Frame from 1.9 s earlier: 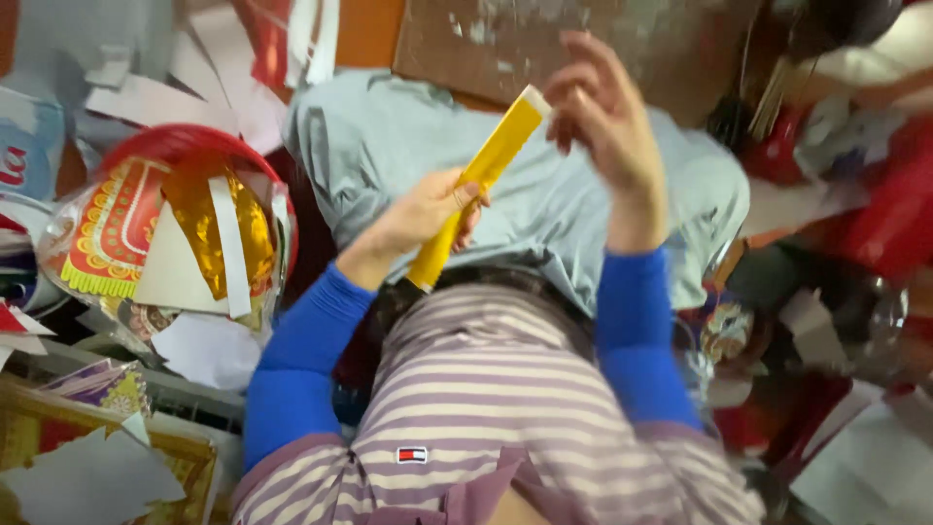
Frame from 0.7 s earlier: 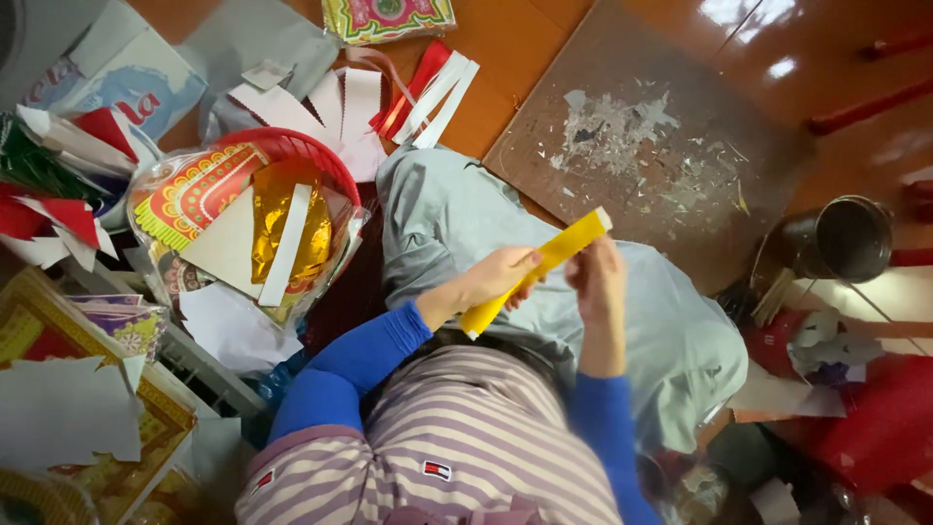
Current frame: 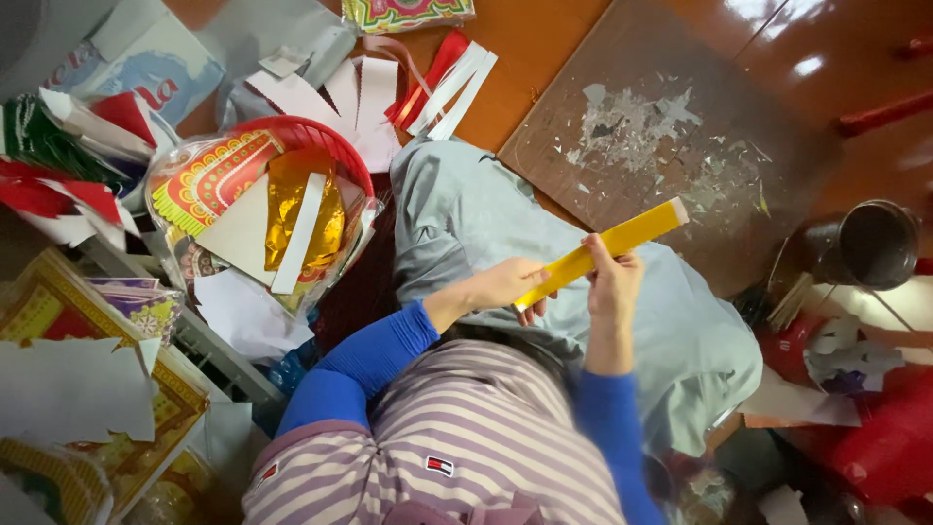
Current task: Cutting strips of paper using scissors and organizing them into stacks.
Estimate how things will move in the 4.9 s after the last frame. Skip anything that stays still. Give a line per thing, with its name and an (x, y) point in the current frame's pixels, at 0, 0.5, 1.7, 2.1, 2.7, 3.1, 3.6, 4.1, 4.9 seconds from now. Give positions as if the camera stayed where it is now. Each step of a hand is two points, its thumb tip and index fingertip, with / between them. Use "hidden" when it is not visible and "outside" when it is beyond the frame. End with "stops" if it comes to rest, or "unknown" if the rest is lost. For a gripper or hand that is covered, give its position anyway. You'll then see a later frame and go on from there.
stack of gold foil paper strips: (601, 251) (623, 237) (642, 243) (702, 258) (677, 250) (644, 243) (624, 237) (618, 235) (664, 244)
left hand: (548, 268)/(553, 294) (548, 267)/(552, 292) (557, 275)/(559, 294) (533, 273)/(538, 288) (575, 240)/(585, 241) (559, 241)/(571, 260) (552, 255)/(553, 278) (553, 256)/(555, 289) (531, 355)/(521, 355)
right hand: (589, 239)/(588, 242) (575, 245)/(571, 250) (595, 248)/(596, 253) (665, 245)/(658, 247) (626, 240)/(616, 243) (593, 243)/(582, 246) (573, 247)/(565, 247) (578, 244)/(560, 234) (635, 246)/(626, 229)

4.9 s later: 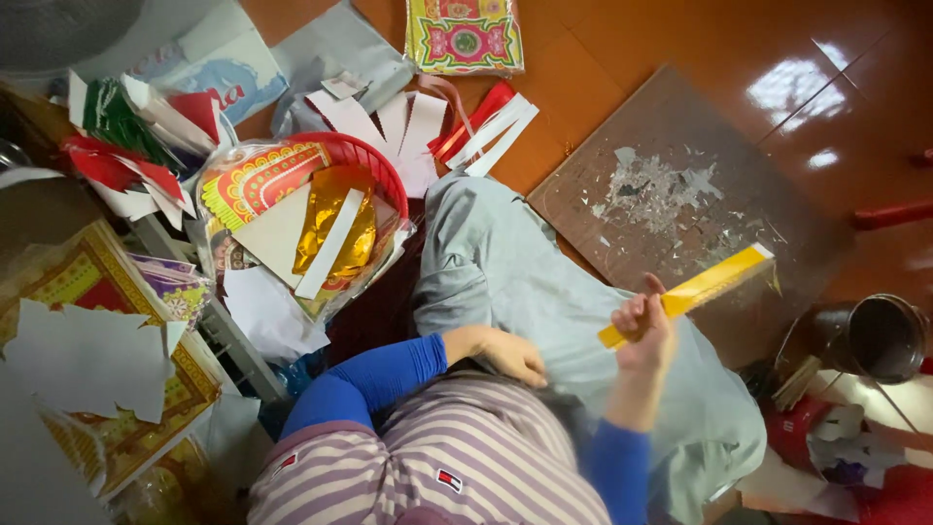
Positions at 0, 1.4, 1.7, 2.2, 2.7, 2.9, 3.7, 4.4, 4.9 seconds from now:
stack of gold foil paper strips: (688, 295) (538, 273) (513, 265) (504, 274) (511, 276) (522, 266) (544, 254) (539, 258) (540, 262)
left hand: (541, 385)/(531, 384) (534, 238)/(546, 242) (503, 210)/(514, 215) (497, 207)/(506, 209) (505, 204)/(514, 210) (517, 193)/(523, 201) (563, 200)/(570, 209) (563, 204)/(567, 212) (567, 209)/(571, 215)
right hand: (660, 292)/(652, 275) (552, 285)/(551, 300) (534, 293)/(534, 315) (539, 318)/(530, 341) (531, 322)/(520, 336) (541, 319)/(530, 338) (555, 268)/(549, 281) (542, 260)/(534, 280) (699, 323)/(682, 306)

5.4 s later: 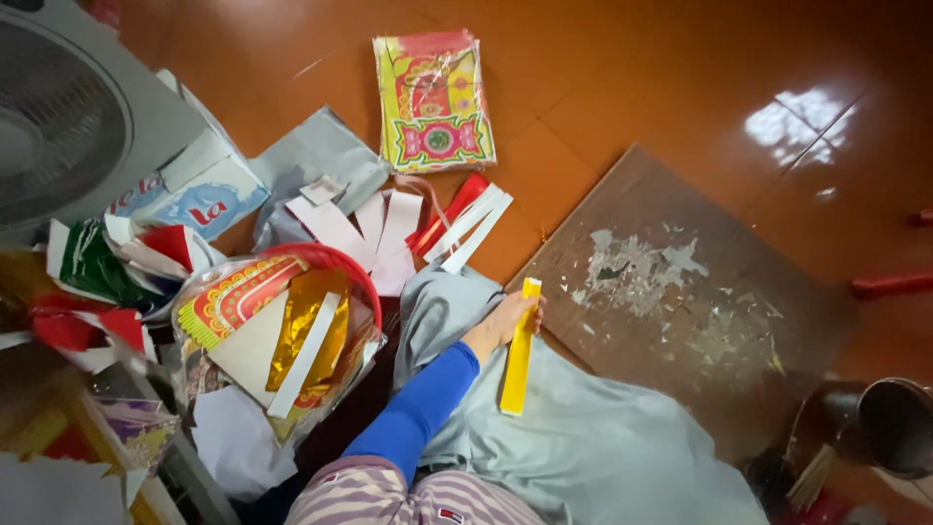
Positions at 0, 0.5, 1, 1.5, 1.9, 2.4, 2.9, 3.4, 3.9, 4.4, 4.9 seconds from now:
stack of gold foil paper strips: (520, 347) (522, 343) (515, 342) (473, 338) (462, 333) (506, 339) (592, 344) (568, 353) (568, 346) (567, 334) (566, 313)
black-handled pinking shears: (776, 464) (776, 464) (776, 464) (776, 464) (755, 433) (779, 417) (621, 368) (585, 371) (583, 364) (574, 360) (571, 360)
left hand: (539, 297)/(544, 302) (539, 294)/(545, 298) (539, 295)/(542, 298) (496, 288)/(502, 293) (487, 280)/(494, 285) (522, 287)/(526, 287) (616, 300)/(611, 300) (591, 302)/(583, 306) (580, 311)/(573, 304) (570, 298)/(564, 298) (568, 296)/(561, 301)

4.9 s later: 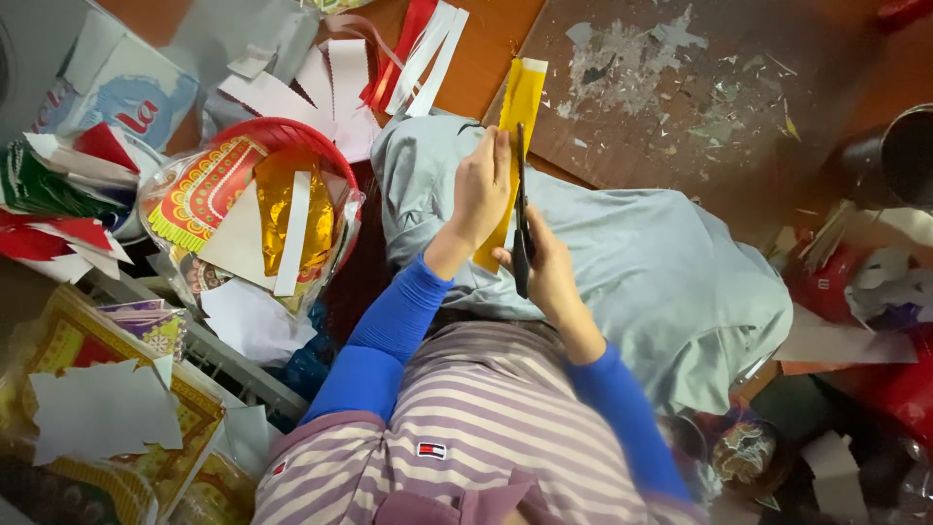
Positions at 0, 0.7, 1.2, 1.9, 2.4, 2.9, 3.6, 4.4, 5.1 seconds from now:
stack of gold foil paper strips: (510, 160) (517, 137) (525, 131) (514, 138) (524, 136) (508, 137) (566, 188) (480, 142) (469, 135)
black-handled pinking shears: (522, 216) (523, 217) (527, 221) (520, 218) (527, 212) (517, 215) (612, 175) (522, 248) (505, 237)
left hand: (507, 140)/(503, 147) (508, 142)/(509, 153) (514, 148)/(510, 160) (505, 141)/(506, 152) (509, 150)/(511, 159) (497, 140)/(502, 150) (543, 235)/(531, 263) (491, 159)/(483, 124) (480, 155)/(469, 120)
right hand: (492, 253)/(519, 203) (494, 252)/(520, 209) (494, 259)/(532, 199) (489, 259)/(523, 200) (498, 251)/(522, 203) (489, 258)/(518, 206) (559, 200)/(606, 162) (509, 297)/(514, 239) (481, 289)/(500, 227)

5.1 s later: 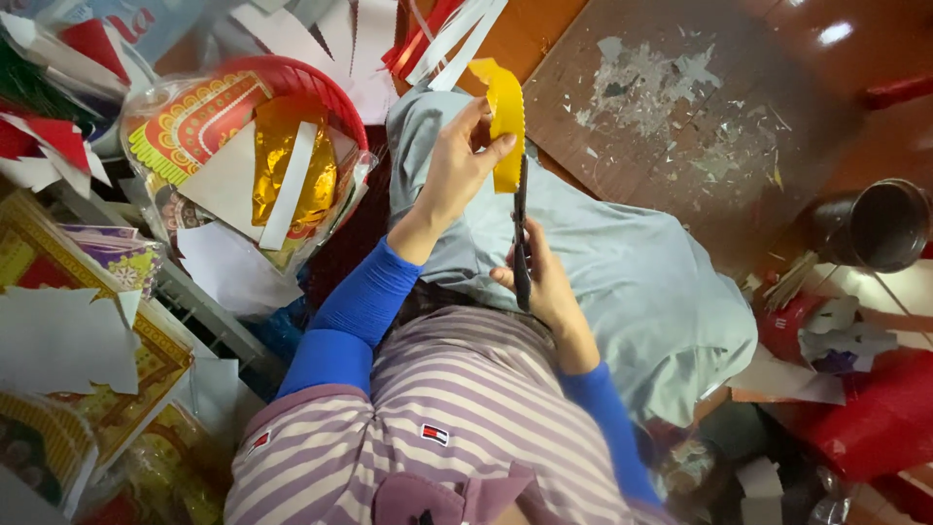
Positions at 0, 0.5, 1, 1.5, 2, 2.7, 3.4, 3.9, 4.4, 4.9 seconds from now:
stack of gold foil paper strips: (506, 117) (505, 118) (518, 144) (495, 105) (511, 136) (528, 164) (515, 170) (524, 208) (521, 218) (464, 149)
black-handled pinking shears: (520, 226) (519, 228) (528, 220) (526, 233) (527, 226) (538, 226) (530, 224) (545, 219) (552, 216) (706, 223)
left hand: (513, 139)/(509, 101) (514, 142)/(513, 108) (523, 171)/(524, 126) (498, 115)/(498, 89) (515, 143)/(512, 123) (530, 178)/(530, 139) (529, 123)/(524, 120) (542, 163)/(541, 165) (542, 176)/(543, 176) (485, 109)/(488, 113)
right hand: (487, 274)/(515, 216) (491, 272)/(514, 224) (498, 262)/(524, 217) (497, 271)/(521, 227) (495, 267)/(518, 221) (505, 263)/(524, 214) (500, 262)/(523, 220) (503, 253)/(528, 217) (505, 243)/(537, 209) (670, 226)/(722, 201)

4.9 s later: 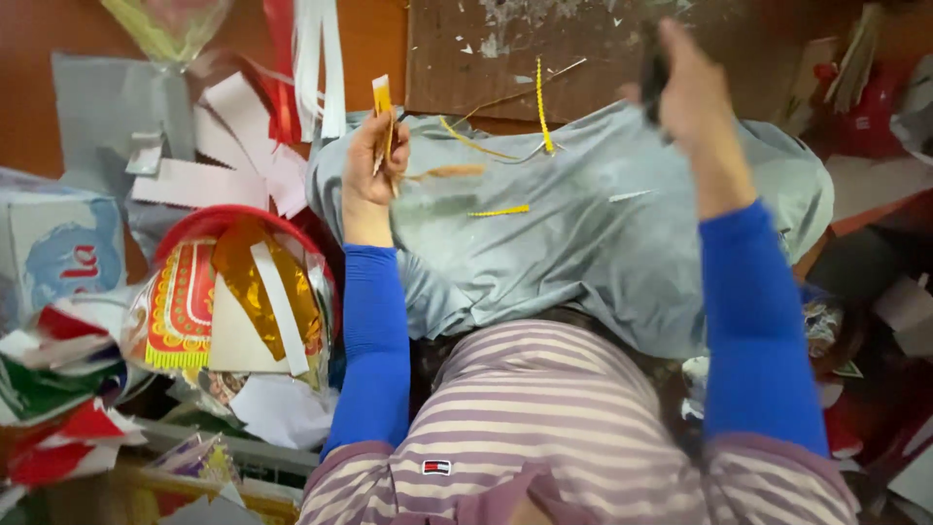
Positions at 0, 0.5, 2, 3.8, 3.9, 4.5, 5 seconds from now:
stack of gold foil paper strips: (392, 163) (391, 175) (392, 166) (414, 167) (416, 164) (414, 165) (534, 162)
black-handled pinking shears: (653, 76) (765, 39) outside stops
long thin gold paper trimming: (488, 150) (488, 150) (467, 57) hidden hidden hidden hidden
left hand: (383, 116)/(389, 116) (377, 114)/(387, 111) (380, 115)/(390, 111) (389, 110)/(404, 108) (394, 106)/(408, 103) (418, 123)/(410, 94) (548, 180)/(546, 120)
right hand: (630, 94)/(667, 30) (750, 59)/(792, 5) (478, 118)/(510, 128) unknown

